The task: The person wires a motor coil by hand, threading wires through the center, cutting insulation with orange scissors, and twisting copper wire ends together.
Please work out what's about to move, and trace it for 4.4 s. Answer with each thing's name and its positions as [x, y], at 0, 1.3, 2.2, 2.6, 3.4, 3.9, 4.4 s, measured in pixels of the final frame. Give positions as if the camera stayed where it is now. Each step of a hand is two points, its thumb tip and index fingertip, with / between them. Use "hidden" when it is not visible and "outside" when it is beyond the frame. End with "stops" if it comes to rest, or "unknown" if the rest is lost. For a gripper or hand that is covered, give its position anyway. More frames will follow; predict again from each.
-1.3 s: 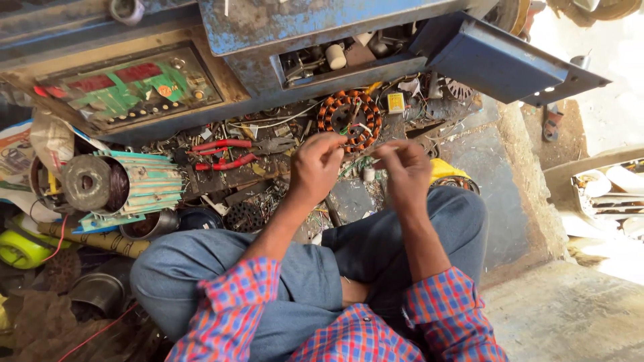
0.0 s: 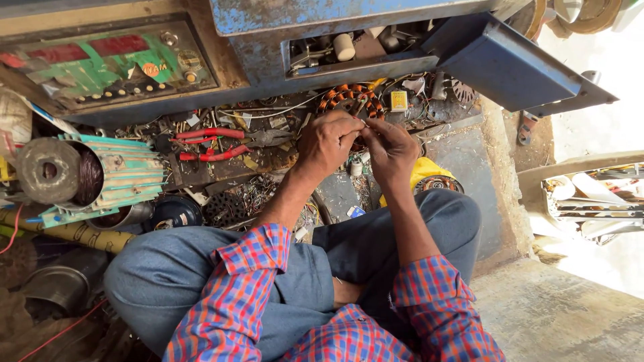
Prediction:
left hand: [357, 127]/[360, 123] [358, 130]/[358, 125] [351, 121]/[350, 122] [351, 118]/[346, 114] [350, 120]/[346, 104] [358, 124]/[359, 122] [359, 124]/[357, 125]
right hand: [367, 130]/[370, 120] [370, 134]/[370, 128] [370, 129]/[370, 122] [369, 128]/[371, 121] [362, 127]/[367, 113] [367, 137]/[368, 132] [368, 130]/[375, 133]

